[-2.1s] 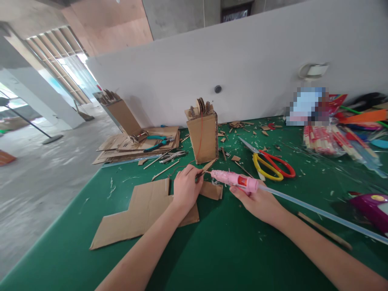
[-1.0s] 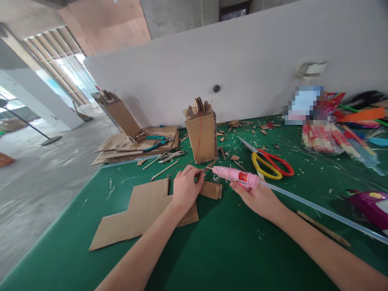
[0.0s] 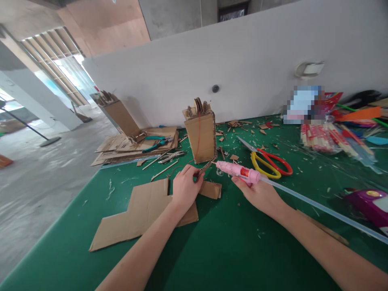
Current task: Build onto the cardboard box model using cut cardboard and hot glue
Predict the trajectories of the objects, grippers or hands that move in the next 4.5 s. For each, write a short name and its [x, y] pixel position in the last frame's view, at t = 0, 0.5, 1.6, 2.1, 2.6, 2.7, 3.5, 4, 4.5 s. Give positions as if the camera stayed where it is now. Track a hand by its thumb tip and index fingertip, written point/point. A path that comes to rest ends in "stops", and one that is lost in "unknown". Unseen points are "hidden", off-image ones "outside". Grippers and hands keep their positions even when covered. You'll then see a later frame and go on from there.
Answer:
right hand: [233, 178]/[241, 189] [234, 176]/[239, 186] [233, 177]/[237, 184] [236, 174]/[242, 184] [237, 173]/[242, 184] [236, 174]/[242, 185] [236, 175]/[236, 179] [236, 173]/[239, 180] [234, 175]/[240, 186]

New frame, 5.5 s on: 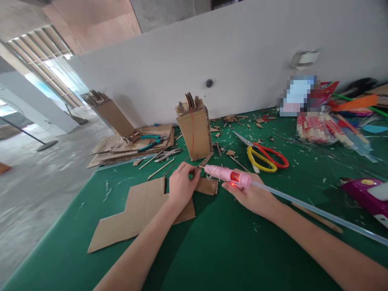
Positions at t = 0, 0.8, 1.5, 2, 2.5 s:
pink hot glue gun: [232, 177] [235, 171] [240, 164] [252, 150] [254, 144]
right hand: [222, 182]/[228, 186] [226, 176]/[228, 180] [230, 169]/[229, 172] [241, 153]/[242, 165] [247, 146]/[247, 153]

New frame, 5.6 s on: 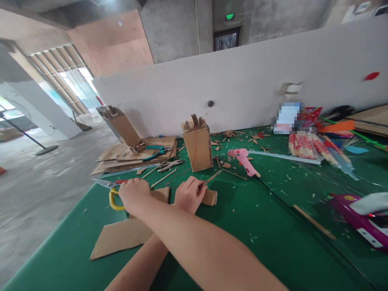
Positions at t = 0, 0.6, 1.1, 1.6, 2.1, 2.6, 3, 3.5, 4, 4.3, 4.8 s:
red and yellow scissors: [116, 192] [126, 191] stops
rectangular cardboard panel: [210, 179] [202, 174] [210, 177] [204, 176] stops
left hand: [202, 185]/[202, 187] [197, 177]/[188, 172] [189, 175]/[188, 170] [188, 168]/[190, 153] [198, 159]/[190, 145] stops
right hand: [126, 192]/[125, 191] [211, 164]/[212, 163] [215, 176]/[213, 175] [209, 175]/[211, 176] [209, 173]/[211, 174] [209, 173]/[210, 172] [209, 172]/[211, 171] [210, 170]/[210, 169] [209, 167]/[212, 167] [207, 177]/[209, 176] [209, 178]/[209, 178]

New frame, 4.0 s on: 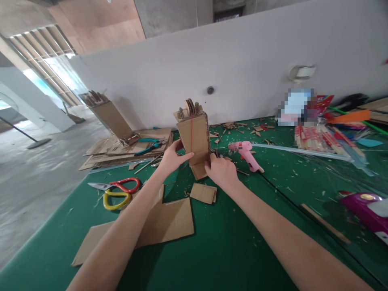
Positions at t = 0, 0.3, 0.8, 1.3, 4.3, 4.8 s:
right hand: [207, 162]/[211, 162] [205, 173]/[207, 173] [208, 175]/[207, 174] [207, 175]/[205, 172] [212, 172]/[207, 168] [211, 174]/[207, 167]

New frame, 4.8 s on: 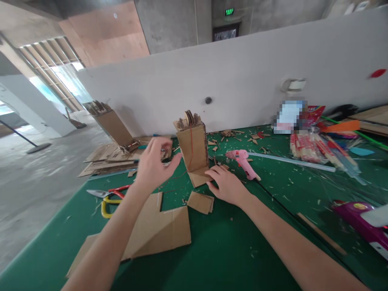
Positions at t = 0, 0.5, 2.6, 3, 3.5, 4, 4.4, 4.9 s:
pink hot glue gun: [242, 158] [242, 158] [235, 160] [209, 170] [205, 170] [207, 167] [214, 163] [221, 159]
left hand: [178, 158]/[169, 143] [193, 159]/[189, 146] [190, 160]/[190, 149] stops
right hand: [210, 182]/[205, 175] [207, 181]/[205, 179] [228, 167]/[229, 172] [207, 177]/[208, 178] [203, 175]/[204, 178] [206, 173]/[209, 180] [211, 169]/[219, 177] [217, 164]/[227, 173]

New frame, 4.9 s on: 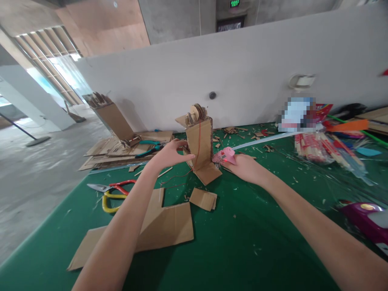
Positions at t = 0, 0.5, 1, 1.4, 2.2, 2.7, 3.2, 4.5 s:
pink hot glue gun: [226, 155] [224, 156] [220, 159] [209, 163] [230, 158] [249, 165] [245, 169] [256, 163]
small cardboard rectangle: [202, 199] [202, 199] [202, 199] [202, 199] [202, 199] [202, 199] [192, 184] [214, 221]
left hand: [193, 156]/[195, 146] [193, 156]/[196, 147] [193, 155]/[195, 148] [192, 156]/[195, 148] [194, 157]/[194, 146] [202, 185]/[190, 179] [190, 182]/[186, 169] [197, 150]/[188, 136]
right hand: [222, 161]/[231, 170] [222, 162]/[228, 170] [217, 165]/[223, 174] [206, 169]/[212, 177] [225, 165]/[231, 176] [240, 169]/[239, 177] [235, 174]/[234, 178] [245, 164]/[241, 173]

